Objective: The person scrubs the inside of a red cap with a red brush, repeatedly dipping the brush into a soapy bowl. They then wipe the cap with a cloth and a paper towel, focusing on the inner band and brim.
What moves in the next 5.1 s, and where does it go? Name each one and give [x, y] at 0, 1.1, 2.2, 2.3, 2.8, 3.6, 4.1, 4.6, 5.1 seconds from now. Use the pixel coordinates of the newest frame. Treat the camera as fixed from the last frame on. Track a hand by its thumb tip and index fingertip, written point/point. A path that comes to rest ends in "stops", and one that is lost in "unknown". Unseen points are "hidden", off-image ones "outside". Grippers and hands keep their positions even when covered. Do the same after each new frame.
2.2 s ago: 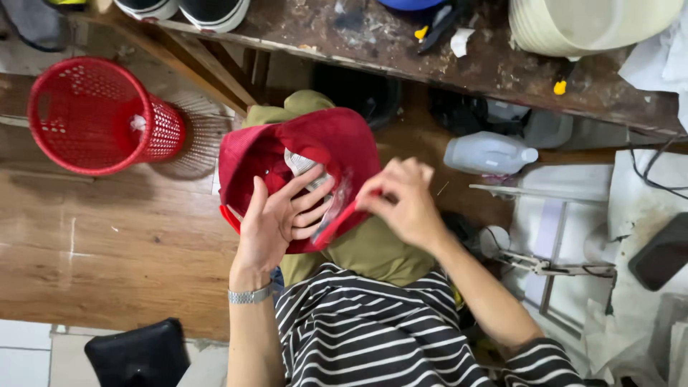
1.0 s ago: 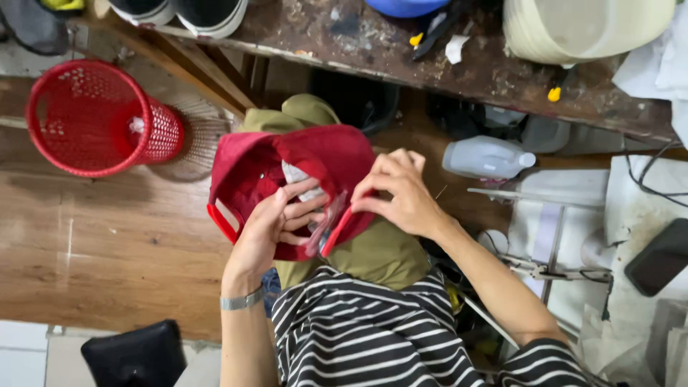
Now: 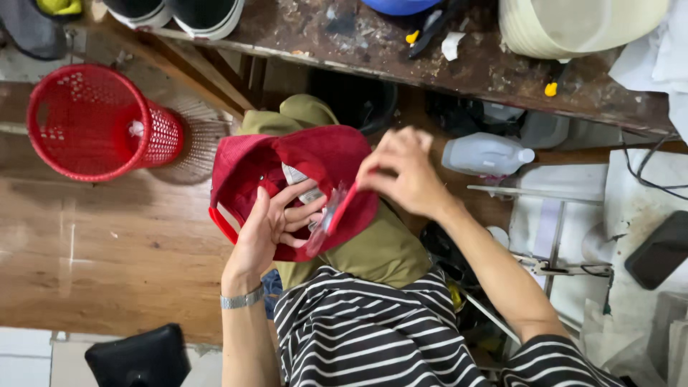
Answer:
red baseball cap: [292, 189] [299, 197] [303, 198] [301, 199] [297, 201] [302, 204] stops
red toothbrush: [350, 195] [351, 196] [355, 199] [368, 154] [365, 167] [357, 179] [353, 141] [350, 180] [368, 165]
left hand: [260, 194]/[316, 186] [297, 194]/[325, 199] [302, 197]/[323, 180] [301, 194]/[322, 181] [284, 193]/[322, 184] [280, 203]/[321, 189] [278, 203]/[325, 194] [275, 196]/[320, 187] [282, 206]/[321, 180]
right hand: [355, 190]/[363, 182] [355, 194]/[361, 184] [357, 199]/[363, 186] [374, 152]/[383, 145] [370, 165]/[379, 155] [356, 180]/[366, 162] [355, 139]/[367, 120] [347, 179]/[361, 157] [375, 163]/[389, 152]

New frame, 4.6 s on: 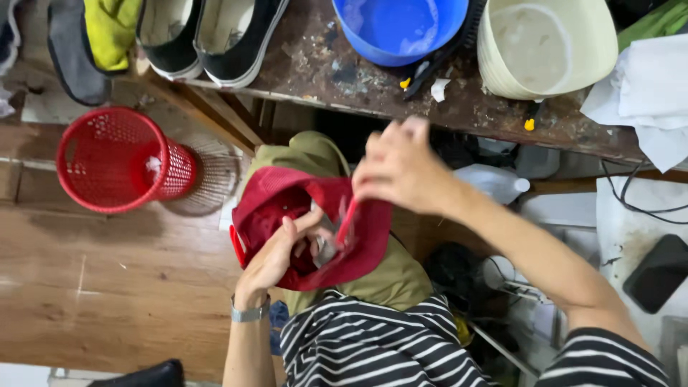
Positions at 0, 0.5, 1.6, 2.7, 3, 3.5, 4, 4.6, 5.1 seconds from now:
red baseball cap: [310, 226] [311, 229] [315, 220] [305, 236] [303, 230] [271, 251] [278, 218] [292, 211] [298, 217]
red toothbrush: [354, 206] [369, 192] [370, 211] [366, 190] [364, 181] [353, 211] [414, 176] outside [581, 37]
left hand: [287, 223]/[327, 215] [293, 231]/[328, 208] [292, 220]/[331, 195] [222, 266]/[275, 225] [247, 238]/[276, 210] [233, 240]/[252, 255] [308, 182]/[299, 204] [318, 177]/[311, 190] [328, 181]/[317, 194]
right hand: [350, 205]/[363, 186] [376, 190]/[388, 181] [377, 209]/[384, 200] [381, 207]/[381, 187] [376, 222]/[376, 187] [359, 249]/[370, 211] [440, 192]/[430, 184] outside/[523, 2] [605, 36]/[604, 50]

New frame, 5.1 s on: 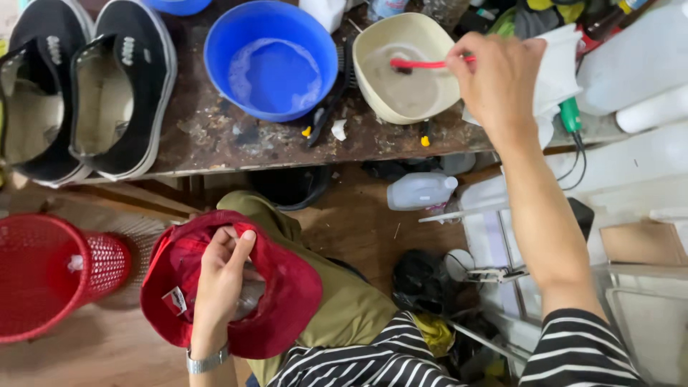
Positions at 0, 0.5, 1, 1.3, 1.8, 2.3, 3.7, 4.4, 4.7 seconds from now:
red toothbrush: [434, 65] [475, 59] [455, 68] [315, 65] [324, 53] [284, 252] [274, 246] [277, 258] [278, 209]
left hand: [251, 238]/[244, 255] [254, 237]/[255, 249] [256, 239]/[256, 246] [254, 241]/[253, 246] [247, 242]/[242, 252] [244, 234]/[250, 244] [182, 245]/[244, 228] [154, 250]/[253, 229] [151, 250]/[250, 226]
right hand: [451, 61]/[455, 71] [504, 68]/[499, 74] [480, 77]/[478, 83] [321, 59]/[332, 56] [346, 47]/[349, 53] [299, 238]/[305, 238] [285, 240]/[289, 236] [284, 258]/[288, 247] [291, 203]/[295, 199]

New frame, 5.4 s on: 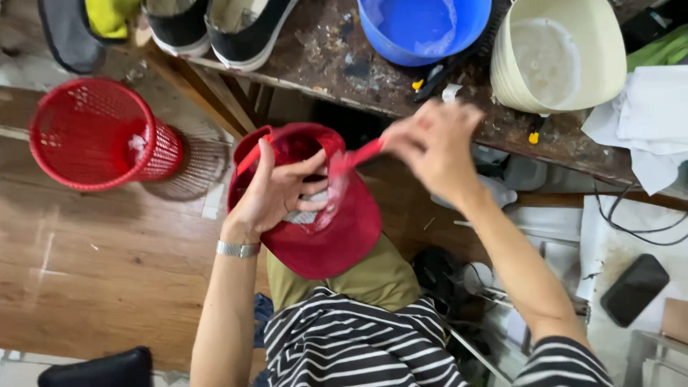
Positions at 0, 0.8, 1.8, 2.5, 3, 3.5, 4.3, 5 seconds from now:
red toothbrush: [370, 151] [360, 168] [363, 173] [358, 173] [368, 146] [373, 138] [359, 176] [357, 196]
left hand: [258, 146]/[332, 158] [257, 148]/[334, 160] [250, 151]/[332, 162] [257, 153]/[331, 162] [259, 153]/[327, 161] [257, 154]/[327, 160] [273, 157]/[339, 168] [264, 162]/[335, 168]
right hand: [382, 147]/[388, 145] [373, 167]/[382, 161] [376, 174]/[384, 168] [372, 171]/[382, 166] [386, 147]/[392, 143] [392, 141]/[401, 136] [369, 162]/[371, 154] [357, 197]/[365, 175]

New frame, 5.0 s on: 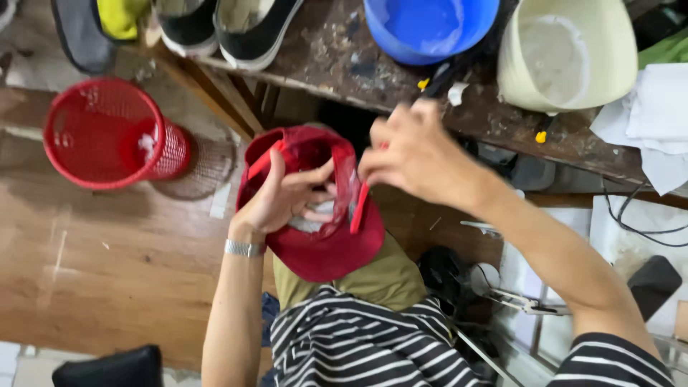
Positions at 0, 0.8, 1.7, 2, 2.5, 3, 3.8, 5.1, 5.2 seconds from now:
red baseball cap: [311, 202] [312, 202] [315, 198] [314, 199] [316, 198] [315, 201] [294, 193] [291, 206] [289, 198]
red toothbrush: [363, 195] [360, 203] [379, 159] [367, 167] [366, 184] [363, 171] [436, 156] [332, 181] [324, 176]
left hand: [271, 160]/[341, 166] [266, 152]/[341, 162] [261, 148]/[336, 153] [261, 151]/[335, 153] [262, 150]/[337, 154] [267, 153]/[337, 159] [216, 208]/[265, 151] [230, 242]/[250, 177] [223, 242]/[242, 173]
right hand: [363, 196]/[371, 174] [362, 199]/[371, 189] [389, 156]/[397, 147] [371, 163]/[382, 157] [369, 181]/[381, 171] [374, 169]/[382, 160] [453, 167]/[454, 160] [365, 205]/[347, 190] [364, 205]/[346, 190]

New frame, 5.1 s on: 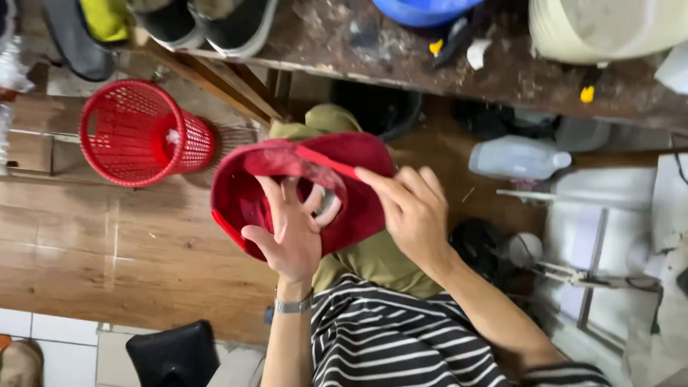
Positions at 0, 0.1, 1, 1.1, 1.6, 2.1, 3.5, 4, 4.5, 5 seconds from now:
red baseball cap: [301, 196] [298, 188] [301, 198] [304, 190] [294, 191] [298, 181] [302, 179] [304, 189] [304, 184] [309, 179]
red toothbrush: [342, 168] [333, 163] [341, 176] [323, 167] [358, 195] [370, 170] [367, 172] [379, 194] [370, 180] [372, 180]
left hand: [239, 238]/[259, 168] [231, 239]/[250, 164] [254, 258]/[261, 181] [256, 261]/[256, 184] [240, 249]/[244, 176] [267, 204]/[261, 145] [309, 179]/[323, 207] [309, 198]/[326, 224] [278, 206]/[334, 211] [282, 210]/[343, 197]
right hand: [379, 191]/[358, 176] [378, 191]/[357, 177] [383, 200]/[361, 186] [369, 190]/[344, 178] [395, 214]/[373, 205] [399, 179]/[389, 171] [391, 167]/[384, 167] [403, 190]/[397, 191] [381, 179]/[383, 174] [382, 180]/[387, 175]

